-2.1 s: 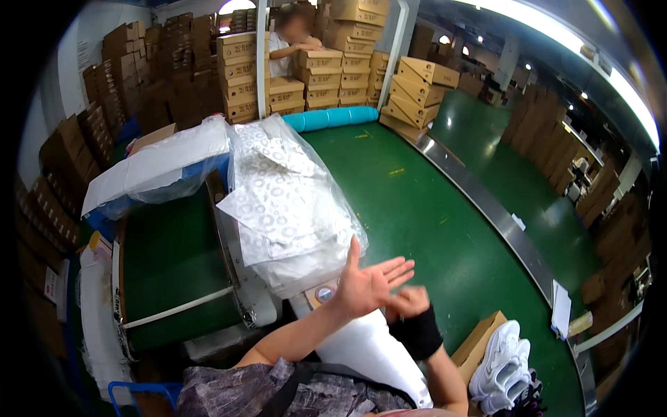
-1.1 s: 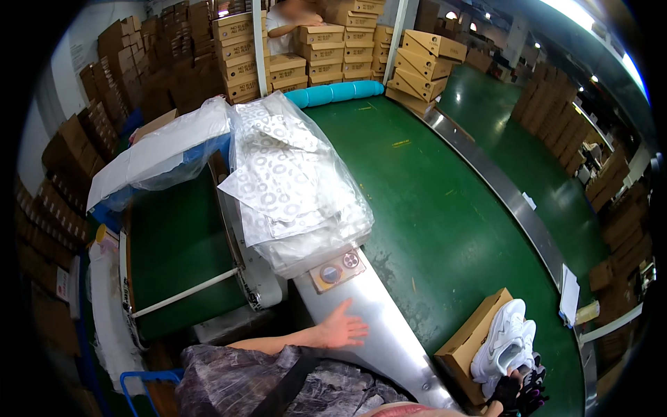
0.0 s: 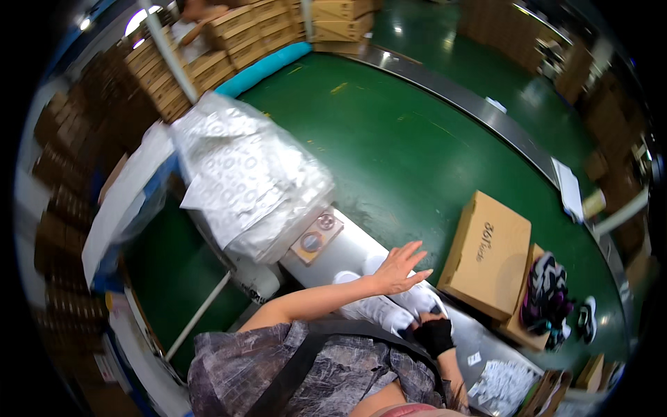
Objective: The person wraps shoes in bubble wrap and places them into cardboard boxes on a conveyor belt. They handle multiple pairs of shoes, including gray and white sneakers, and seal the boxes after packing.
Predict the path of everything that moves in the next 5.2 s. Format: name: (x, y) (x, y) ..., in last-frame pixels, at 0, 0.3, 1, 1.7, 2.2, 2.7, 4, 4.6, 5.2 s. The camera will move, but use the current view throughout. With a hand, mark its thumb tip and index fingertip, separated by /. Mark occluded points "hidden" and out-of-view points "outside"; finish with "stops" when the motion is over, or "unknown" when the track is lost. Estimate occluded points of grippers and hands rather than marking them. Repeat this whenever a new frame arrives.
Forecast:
brown cardboard shoe box: (487, 255) (496, 253) (462, 234) (505, 271) (502, 269) (490, 265) (483, 213) (467, 217) (458, 225)
small white desiccant packet: hidden (484, 357) (484, 357) (461, 360) (446, 185) stops
left hand: (422, 274)/(417, 254) (421, 291)/(413, 281) (385, 241)/(377, 230) (445, 285)/(437, 276) (401, 250)/(405, 241) (244, 190)/(234, 181) unknown
right hand: (418, 320)/(424, 321) (474, 295)/(484, 275) (457, 294)/(459, 290) (464, 360)/(466, 359) (459, 297)/(473, 288) (435, 288)/(435, 285) (512, 214)/(508, 199) (487, 230)/(485, 216) (441, 263)/(438, 253)

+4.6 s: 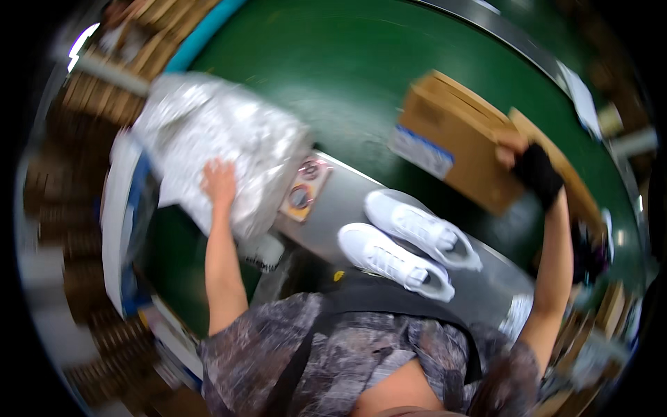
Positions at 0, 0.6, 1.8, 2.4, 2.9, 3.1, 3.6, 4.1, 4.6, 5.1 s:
brown cardboard shoe box: (474, 146) (464, 153) (309, 123) stops
white patterned wrapping paper: (208, 167) (208, 167) (208, 138) (215, 128) (223, 136) (229, 144) (232, 148) (229, 145) stops
left hand: (230, 171)/(217, 164) (247, 179)/(225, 164) (188, 155)/(191, 152) (189, 134)/(192, 134) (212, 142)/(213, 139) (223, 149)/(224, 148) (223, 150)/(226, 149) (228, 150)/(229, 145) (232, 143)/(229, 146) (228, 156)/(229, 153)
right hand: (499, 159)/(494, 143) (448, 196)/(443, 184) (230, 155)/(242, 155) (236, 147)/(245, 148) (226, 150)/(240, 157) (227, 156)/(245, 162) (243, 160)/(256, 168) (242, 157)/(258, 163) (256, 164)/(265, 167) (238, 165)/(250, 167)

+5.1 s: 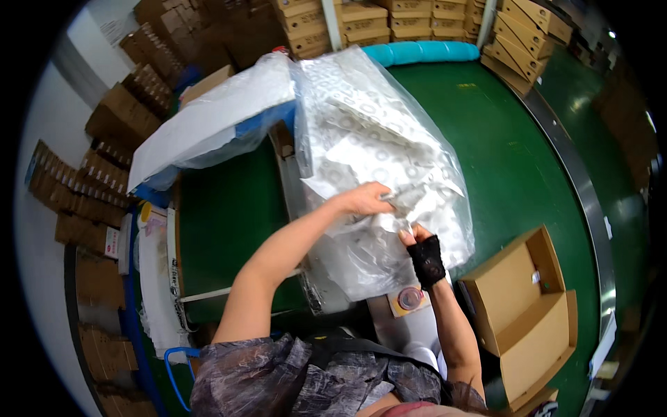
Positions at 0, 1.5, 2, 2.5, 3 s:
white patterned wrapping paper: (394, 193) (426, 178) (451, 201) (450, 234) (446, 222)
left hand: (393, 210)/(390, 202) (371, 160)/(376, 155) (353, 126)/(356, 118) (400, 200)/(403, 197) (390, 190)/(388, 181)
right hand: (402, 234)/(408, 244) (444, 231)/(440, 224) (472, 263)/(472, 260) (468, 276)/(460, 275) (453, 273)/(449, 265)

